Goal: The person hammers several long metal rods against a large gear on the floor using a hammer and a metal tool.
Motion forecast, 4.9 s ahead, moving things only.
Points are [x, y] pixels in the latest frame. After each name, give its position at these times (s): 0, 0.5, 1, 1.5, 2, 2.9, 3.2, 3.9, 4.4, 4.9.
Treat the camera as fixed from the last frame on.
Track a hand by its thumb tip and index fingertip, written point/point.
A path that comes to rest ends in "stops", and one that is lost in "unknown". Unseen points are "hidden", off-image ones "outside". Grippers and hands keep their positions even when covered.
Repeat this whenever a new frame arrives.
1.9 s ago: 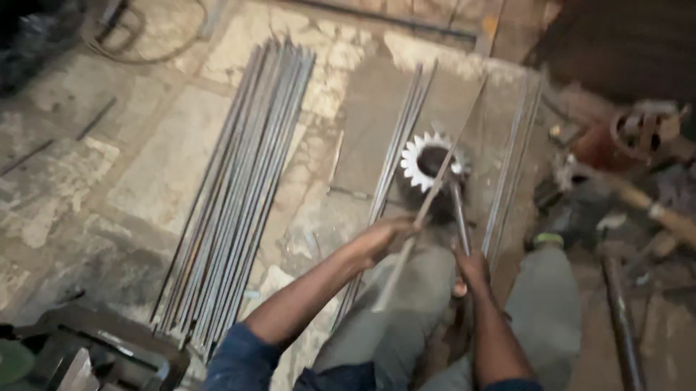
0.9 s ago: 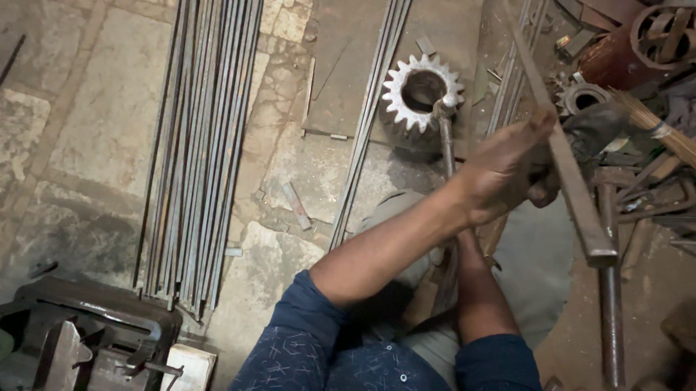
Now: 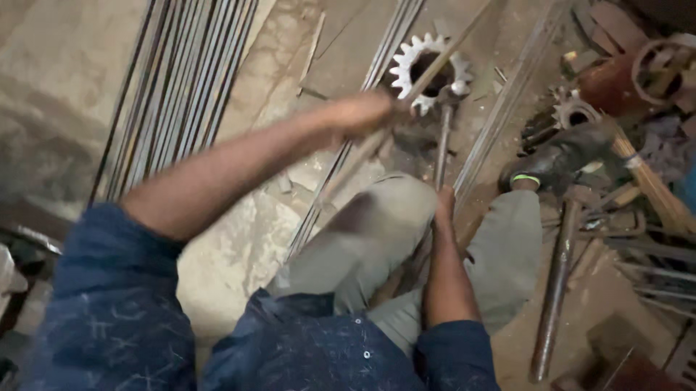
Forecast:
ball-peen hammer with metal handle: [443, 147] [443, 150] [519, 134] [454, 117] [434, 142] [422, 142] [430, 144] [525, 123] [452, 149] [440, 160]
long square steel rod: [413, 96] [421, 75] [375, 121] [371, 139] [402, 117] [593, 121] [521, 131] [383, 132] [390, 128] [541, 176]
left hand: [412, 111]/[413, 124] [431, 76]/[413, 99] [298, 216]/[293, 215] [260, 250]/[253, 247] [356, 182]/[352, 190] [581, 141]/[599, 160] [504, 155]/[507, 161] [290, 229]/[286, 223] [300, 231]/[295, 229] [513, 257]/[542, 200]
right hand: [425, 186]/[429, 193] [426, 181]/[424, 191] [489, 168]/[477, 175] [443, 155]/[443, 171] [421, 183]/[425, 195] [422, 184]/[424, 196] [422, 180]/[424, 191] [492, 142]/[484, 142] [437, 195]/[447, 201] [434, 201]/[438, 207]

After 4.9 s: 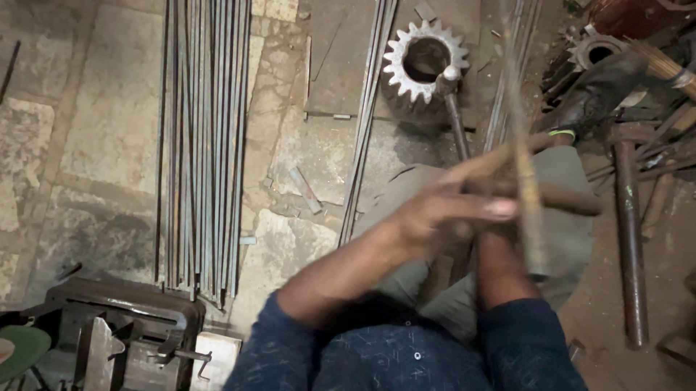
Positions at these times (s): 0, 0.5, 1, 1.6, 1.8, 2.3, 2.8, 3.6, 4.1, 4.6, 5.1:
ball-peen hammer with metal handle: [457, 128] [450, 116] [449, 113] [492, 77] [569, 22] [470, 92] [459, 133] [445, 109] [453, 113] [455, 111] [460, 112]
long square steel rod: [517, 119] [577, 70] [570, 66] [399, 115] [403, 107] [397, 105] [435, 102] [538, 45] [560, 28] [526, 45] [407, 87]
left hand: [499, 211]/[534, 144] [591, 137]/[622, 141] [585, 118]/[616, 138] [351, 199]/[348, 203] [343, 216]/[337, 215] [329, 226]/[326, 220] [417, 147]/[429, 152] [550, 92]/[577, 96] [572, 63]/[602, 110] [495, 94]/[555, 78] [421, 60]/[415, 53]
right hand: [460, 171]/[468, 176] [462, 182]/[469, 191] [449, 165]/[457, 171] [466, 136]/[477, 142] [497, 86]/[510, 91] [462, 143]/[471, 143] [455, 157]/[466, 161] [476, 160]/[477, 167] [472, 166]/[472, 173] [465, 154]/[461, 163] [465, 152]/[465, 159]

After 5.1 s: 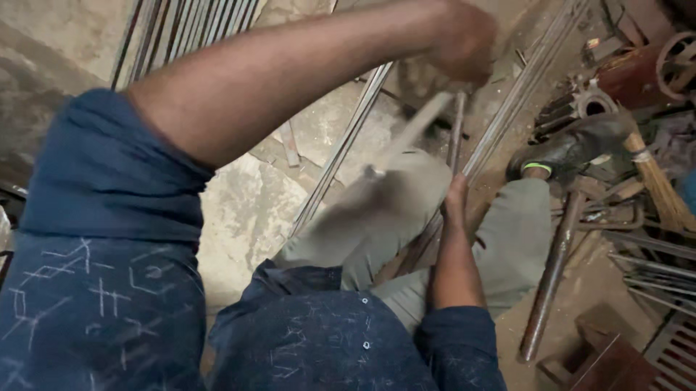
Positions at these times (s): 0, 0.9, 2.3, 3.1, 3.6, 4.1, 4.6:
ball-peen hammer with metal handle: [457, 130] [613, 126] [472, 114] [506, 95] [479, 98] [434, 130] [442, 130]
long square steel rod: [446, 96] [398, 103] [406, 99] [381, 125] [357, 126] [381, 104] [583, 152]
left hand: [475, 74]/[468, 63] [314, 181]/[309, 174] [350, 156]/[341, 160] [230, 257]/[229, 248] [208, 269]/[207, 257] [302, 182]/[301, 186] [549, 228]/[561, 183]
right hand: [447, 170]/[444, 176] [562, 148]/[564, 136] [458, 148]/[450, 165] [489, 127]/[474, 141] [462, 125]/[459, 142] [431, 171]/[434, 176] [435, 176]/[437, 188]

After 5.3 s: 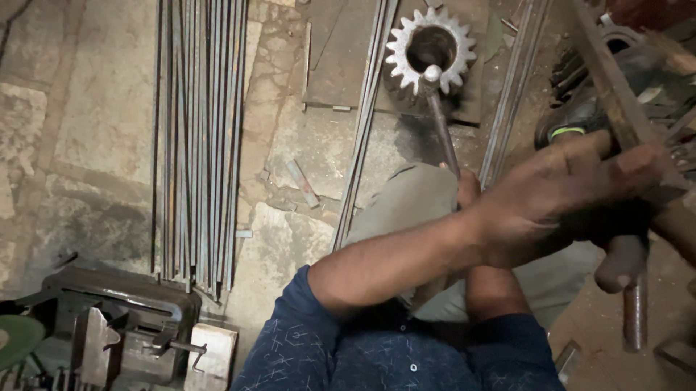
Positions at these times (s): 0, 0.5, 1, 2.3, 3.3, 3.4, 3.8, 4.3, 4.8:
ball-peen hammer with metal handle: [442, 128] [467, 132] [574, 56] [474, 129] [511, 90] [526, 82] [491, 95] [477, 120] [477, 113]
long square steel rod: [609, 81] [414, 124] [396, 133] [623, 129] [413, 119] [412, 122] [399, 126] [306, 106] [223, 88]
left hand: [598, 195]/[626, 149] [400, 181]/[403, 191] [336, 244]/[333, 244] [619, 253]/[652, 233] [376, 190]/[377, 198] [366, 198]/[368, 207] [347, 218]/[350, 232] [291, 221]/[293, 225] [249, 184]/[245, 176]
right hand: [458, 175]/[463, 189] [461, 165]/[460, 179] [523, 112]/[512, 121] [470, 164]/[479, 176] [495, 137]/[486, 157] [514, 129]/[498, 144] [476, 134]/[483, 144] [466, 153]/[472, 158] [467, 147]/[472, 154]

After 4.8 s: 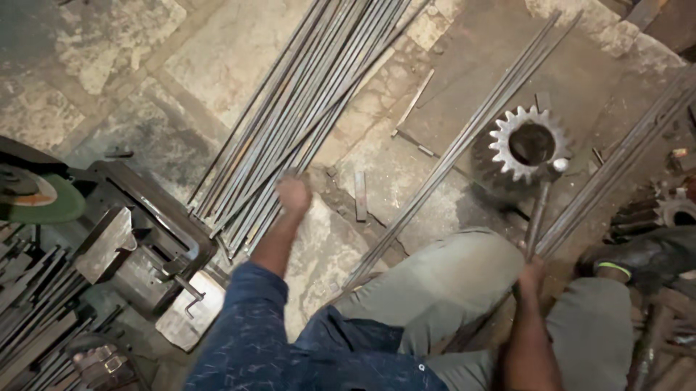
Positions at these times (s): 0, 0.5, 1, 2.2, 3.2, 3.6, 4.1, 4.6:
ball-peen hammer with metal handle: [538, 215] [545, 227] [539, 223] [531, 228] [539, 192] [545, 211] [538, 200] [534, 228]
long square steel rod: [343, 92] [347, 103] [343, 123] stops
long rusty square steel rod: hidden hidden hidden [465, 138] [584, 177] outside [620, 203] [489, 178]
left hand: [306, 179]/[305, 170] [274, 194]/[251, 184] [315, 221]/[294, 202] [392, 211]/[384, 213] [547, 215]/[564, 226] [678, 237]/outside [603, 226]/[611, 237] [420, 225]/[408, 230]
right hand: [517, 240]/[516, 248] [523, 247]/[516, 260] [518, 245]/[515, 246] [515, 253]/[509, 265] [512, 239]/[510, 242] [543, 246]/[559, 242] [521, 246]/[522, 251] [517, 254]/[513, 271]

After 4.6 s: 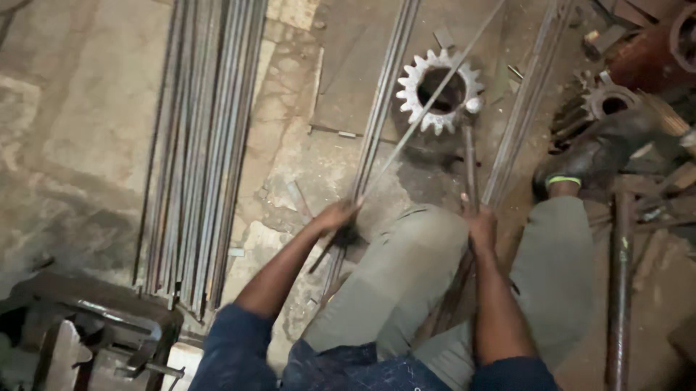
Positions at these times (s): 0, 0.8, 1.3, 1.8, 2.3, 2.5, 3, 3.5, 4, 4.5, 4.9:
ball-peen hammer with metal handle: [471, 163] [620, 142] [534, 78] [481, 109] [540, 52] [484, 125] [483, 168] [470, 178] [468, 185] [465, 186] [487, 180]
long rusty square steel rod: [413, 128] [405, 139] [397, 151] [371, 172] [357, 189] [349, 207] [405, 145] [451, 130] [615, 145] [603, 128] [440, 124]
left hand: [363, 201]/[357, 209] [367, 184]/[367, 187] [334, 222]/[336, 220] [313, 248]/[312, 247] [298, 269]/[292, 292] [298, 272]/[297, 285] [384, 189]/[384, 185] [404, 210]/[414, 189] [610, 217]/[646, 237] [579, 187]/[607, 200] [433, 138]/[432, 150]
right hand: [462, 196]/[466, 211] [576, 167]/[553, 143] [517, 134]/[500, 147] [483, 146]/[473, 168] [487, 109]/[481, 134] [474, 149]/[466, 176] [457, 198]/[462, 209] [450, 201]/[454, 206] [459, 204]/[461, 207] [460, 204]/[460, 206] [465, 201]/[463, 203]

